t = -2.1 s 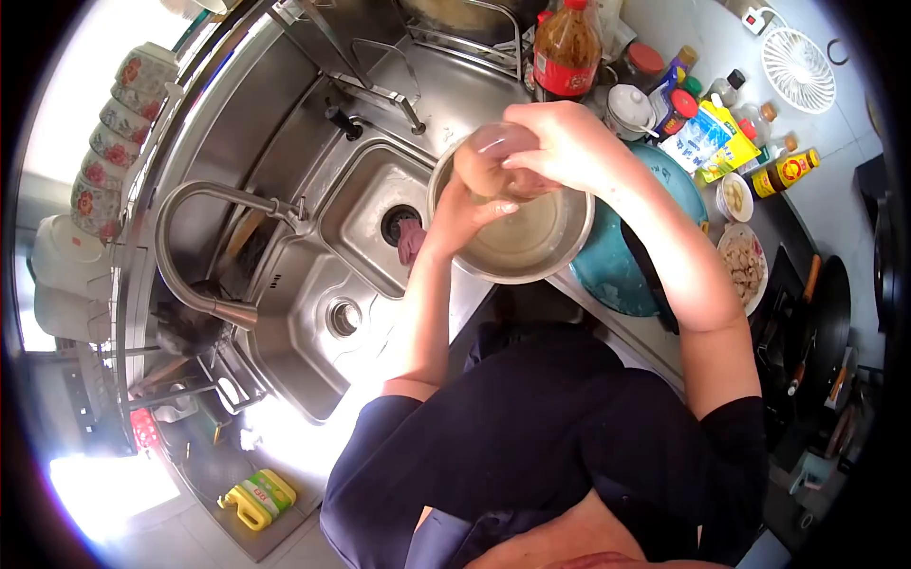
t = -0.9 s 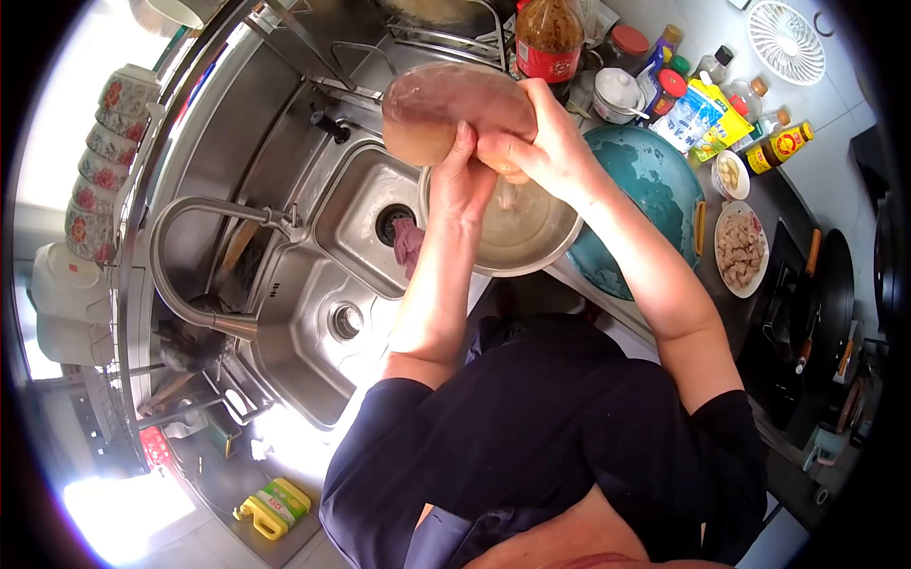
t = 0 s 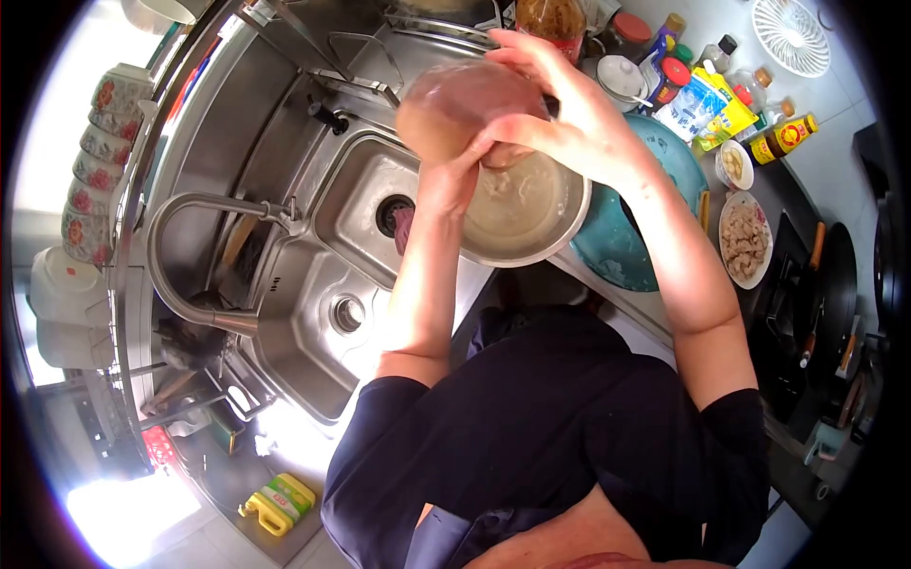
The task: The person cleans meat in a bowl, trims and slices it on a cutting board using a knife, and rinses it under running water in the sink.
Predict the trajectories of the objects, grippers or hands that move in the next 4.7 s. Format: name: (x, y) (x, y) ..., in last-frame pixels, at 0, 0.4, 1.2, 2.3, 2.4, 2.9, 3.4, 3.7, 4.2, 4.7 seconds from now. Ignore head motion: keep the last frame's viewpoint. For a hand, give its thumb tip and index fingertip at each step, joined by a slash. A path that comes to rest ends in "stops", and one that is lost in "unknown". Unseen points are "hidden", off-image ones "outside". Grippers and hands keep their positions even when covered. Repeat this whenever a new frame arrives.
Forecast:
large raw pork stomach: (467, 108) (469, 116) (473, 91) (456, 89) (453, 90) (447, 90) (450, 91) (448, 83) (429, 63) (457, 63)
left hand: (490, 132)/(472, 94) (512, 141)/(497, 94) (476, 99)/(478, 77) (429, 96)/(445, 76) (419, 100)/(441, 76) (421, 96)/(434, 75) (415, 97)/(438, 74) (416, 91)/(437, 64) (391, 64)/(410, 29) (418, 63)/(434, 38)
right hand: (491, 130)/(499, 47) (464, 107)/(498, 90) (501, 107)/(527, 88) (482, 151)/(484, 126) (479, 156)/(479, 124) (489, 146)/(485, 136) (487, 163)/(479, 135) (484, 151)/(481, 129) (515, 220)/(509, 215) (624, 213)/(629, 212)

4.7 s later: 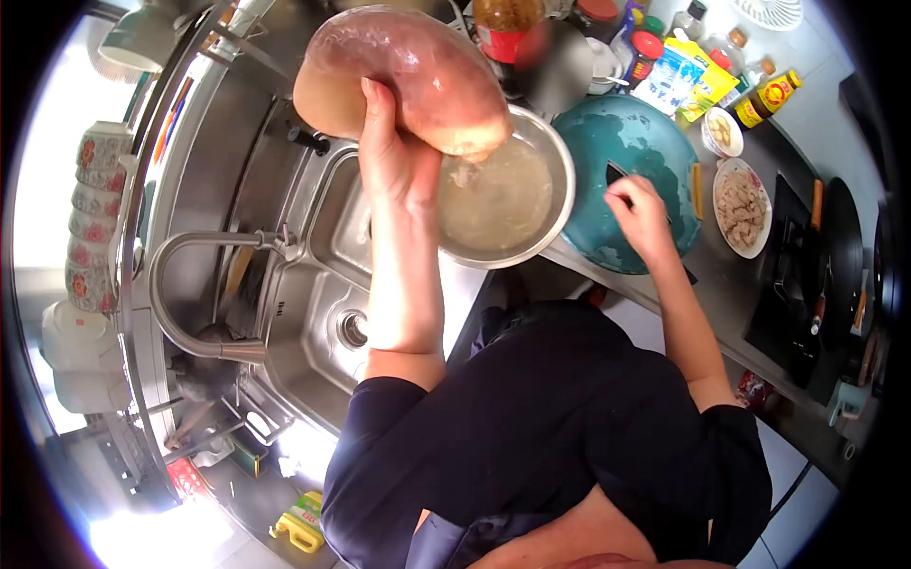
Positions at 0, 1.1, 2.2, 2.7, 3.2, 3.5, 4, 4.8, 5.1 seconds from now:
large raw pork stomach: (406, 77) (644, 195) (643, 198) (658, 191) (640, 184) (644, 185) (680, 179) stops
black kitchen knife: (626, 185) (772, 241) (740, 225) (753, 196) (750, 214) (747, 220) (775, 214) (771, 252) (729, 250)
left hand: (363, 87)/(382, 54) (606, 192)/(601, 166) (626, 199)/(614, 185) (658, 185)/(645, 183) (621, 196)/(614, 176) (605, 211)/(630, 188) (677, 213)/(682, 187) (684, 200)/(692, 197) (677, 225)/(684, 208)
right hand: (609, 198)/(615, 197) (717, 278)/(714, 275) (707, 273)/(703, 269) (700, 233)/(698, 227) (699, 253)/(700, 245) (696, 261)/(698, 252) (713, 257)/(714, 250) (709, 300)/(710, 292) (698, 303)/(699, 295)

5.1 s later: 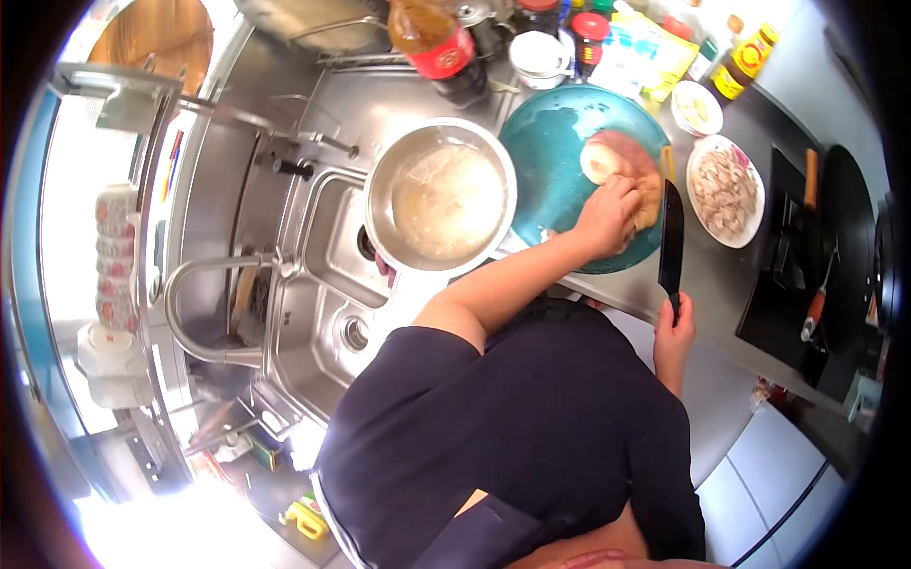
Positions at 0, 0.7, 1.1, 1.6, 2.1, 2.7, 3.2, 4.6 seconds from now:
large raw pork stomach: (629, 171) (615, 169) (629, 177) (633, 185) (636, 163) (649, 168) (629, 171) (639, 178)
black kitchen knife: (670, 249) (652, 227) (661, 226) (668, 227) (674, 201) (687, 150) (652, 190) (668, 182)
left hand: (634, 220)/(639, 201) (613, 188)/(601, 159) (617, 179)/(609, 160) (628, 169)/(616, 151) (635, 141)/(633, 126) (636, 155)/(635, 133) (621, 141)/(620, 126) (630, 150)/(626, 133)
right hand: (666, 303)/(670, 294) (661, 278)/(666, 267) (667, 276)/(672, 272) (672, 282)/(676, 277) (677, 256)/(683, 249) (702, 203)/(708, 201) (653, 229)/(659, 231) (686, 223)/(693, 231)

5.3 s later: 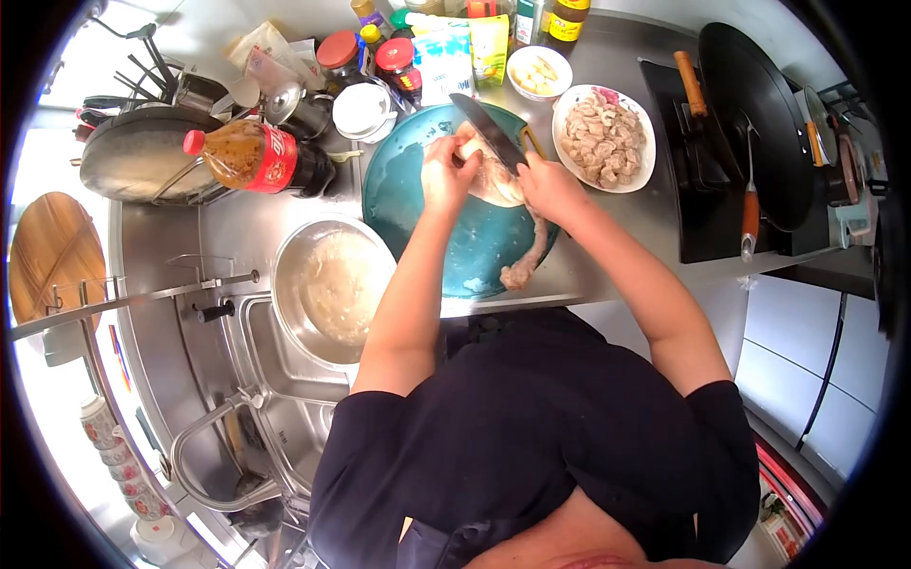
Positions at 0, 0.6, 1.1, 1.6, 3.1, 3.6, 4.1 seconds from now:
large raw pork stomach: (492, 174) (491, 157) (485, 147) (508, 170) (490, 199) (431, 145) (458, 193)
black kitchen knife: (495, 139) (519, 160) (511, 145) (551, 162) (536, 198) (543, 171) (476, 216)
left hand: (479, 156)/(465, 146) (516, 194)/(508, 178) (512, 184)/(502, 169) (501, 187)/(482, 161) (464, 192)/(451, 183) (391, 179)/(403, 171) (452, 224)/(398, 218)
right hand: (520, 168)/(530, 170) (542, 196)/(552, 196) (529, 183)/(538, 182) (564, 204)/(572, 204) (560, 235)/(570, 234) (565, 219)/(574, 222) (516, 250)/(525, 245)

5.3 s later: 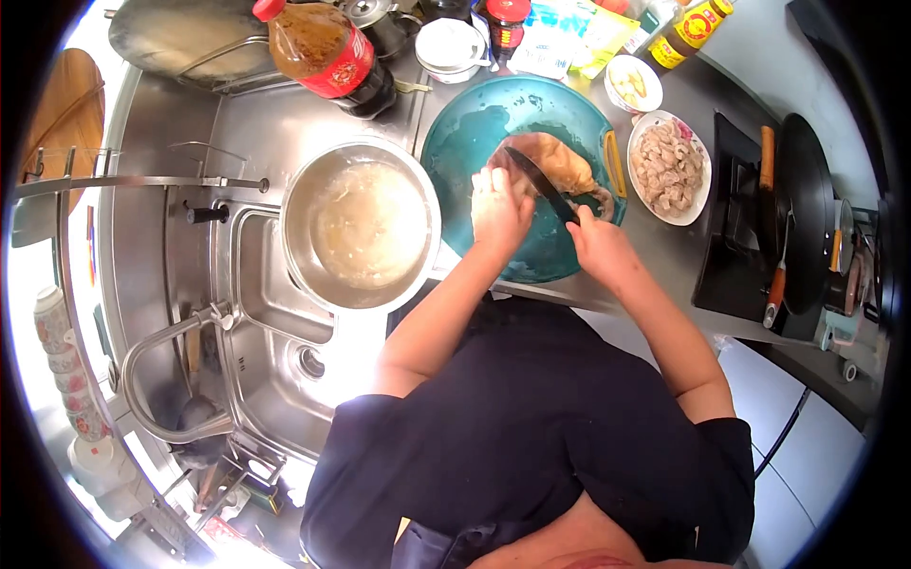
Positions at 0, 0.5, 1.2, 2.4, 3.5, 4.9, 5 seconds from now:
large raw pork stomach: (544, 165) (551, 167) (545, 160) (554, 172) (540, 186) stops
black kitchen knife: (545, 189) (522, 167) (496, 154) (488, 161) (507, 210) (611, 230) (611, 229)
small rounded piece of pork stomach: hidden hidden hidden hidden (499, 254) (561, 134) (561, 134)
left hand: (522, 198)/(509, 179) (519, 197)/(508, 179) (502, 190)/(497, 173) (502, 213)/(490, 195) (492, 252)/(485, 233) (515, 214)/(519, 194) (514, 214)/(519, 196)
right hand: (571, 226)/(582, 224) (547, 199)/(557, 199) (525, 186)/(536, 185) (515, 201)/(523, 185) (531, 244)/(543, 240) (620, 260)/(625, 260) (619, 259)/(624, 257)

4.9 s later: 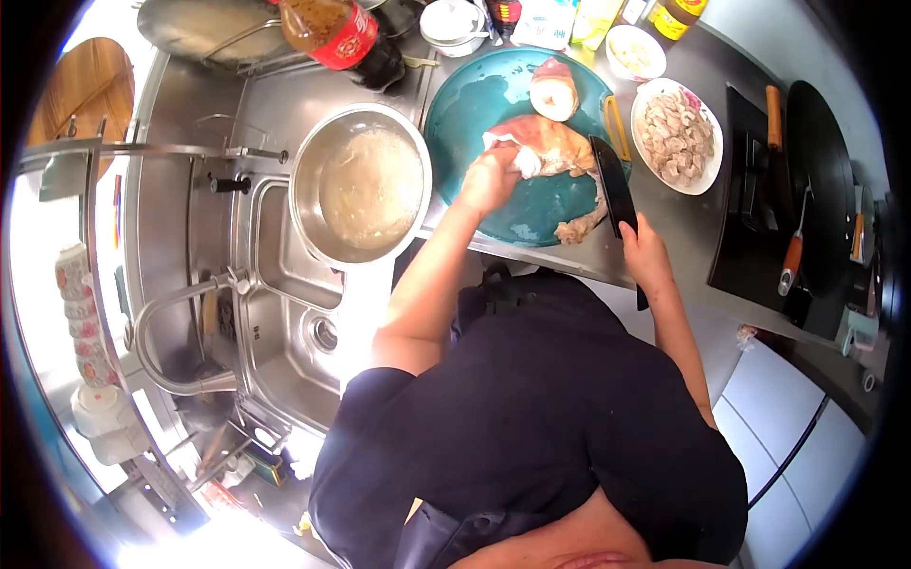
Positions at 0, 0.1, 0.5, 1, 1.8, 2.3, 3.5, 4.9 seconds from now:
large raw pork stomach: (544, 145) (541, 146) (533, 148) (536, 146) (533, 142) (530, 140) (524, 150) (523, 155)
black kitchen knife: (615, 193) (615, 192) (615, 192) (613, 192) (612, 192) (570, 185) (562, 184) (534, 186)
left hand: (516, 177)/(520, 157) (514, 175)/(518, 157) (510, 207)/(523, 201) (524, 176)/(516, 155) (489, 164)/(486, 150) (512, 168)/(514, 152) (508, 177)/(517, 168) (518, 206)/(514, 203)
right hand: (624, 223)/(631, 225) (623, 222)/(629, 223) (622, 223)/(627, 224) (621, 223)/(628, 226) (622, 223)/(627, 227) (588, 223)/(597, 223) (582, 223)/(594, 224) (571, 209)/(579, 203)

